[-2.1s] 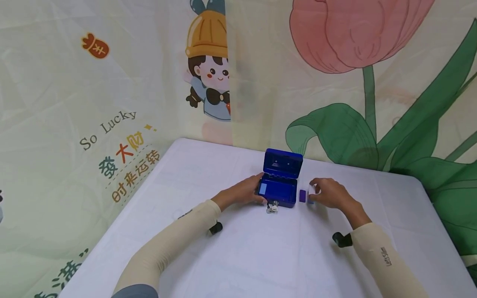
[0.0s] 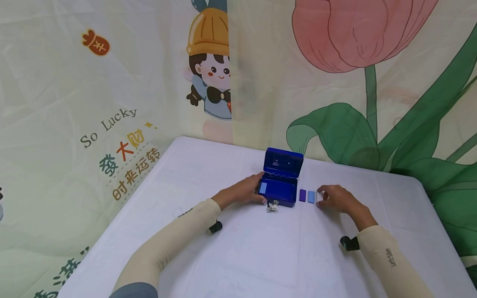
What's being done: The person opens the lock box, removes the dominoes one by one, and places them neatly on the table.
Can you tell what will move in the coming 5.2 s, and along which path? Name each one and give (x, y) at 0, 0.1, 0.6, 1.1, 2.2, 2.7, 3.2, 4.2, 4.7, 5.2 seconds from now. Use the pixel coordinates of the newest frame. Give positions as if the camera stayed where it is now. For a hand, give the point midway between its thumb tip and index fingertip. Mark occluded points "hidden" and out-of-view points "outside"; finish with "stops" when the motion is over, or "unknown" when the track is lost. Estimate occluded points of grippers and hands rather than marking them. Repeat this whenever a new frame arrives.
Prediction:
right hand: (303, 199) (303, 199) (303, 199) (303, 199) (288, 188) (269, 186) (256, 186) (251, 187) stops

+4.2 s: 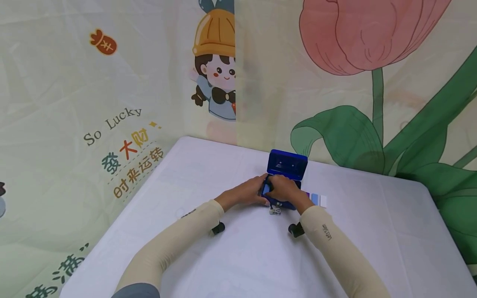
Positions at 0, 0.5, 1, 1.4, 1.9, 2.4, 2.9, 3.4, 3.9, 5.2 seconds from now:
light blue domino: (266, 190) (266, 190) (266, 189) (268, 189) (270, 188) (275, 188) (278, 188) (283, 188) (287, 188) (302, 186)
right hand: (254, 188) (253, 189) (253, 189) (253, 187) (256, 187) (260, 188) (262, 188) (267, 188) (272, 189) (286, 187)

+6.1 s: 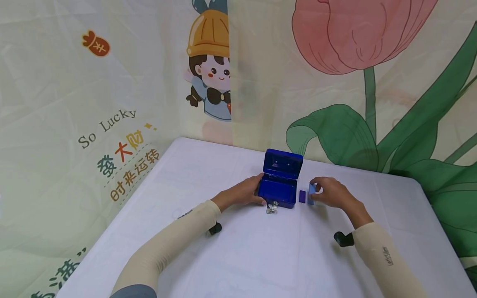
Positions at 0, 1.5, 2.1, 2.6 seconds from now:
light blue domino: (312, 189) (328, 198) stops
right hand: (296, 190) (312, 200) stops

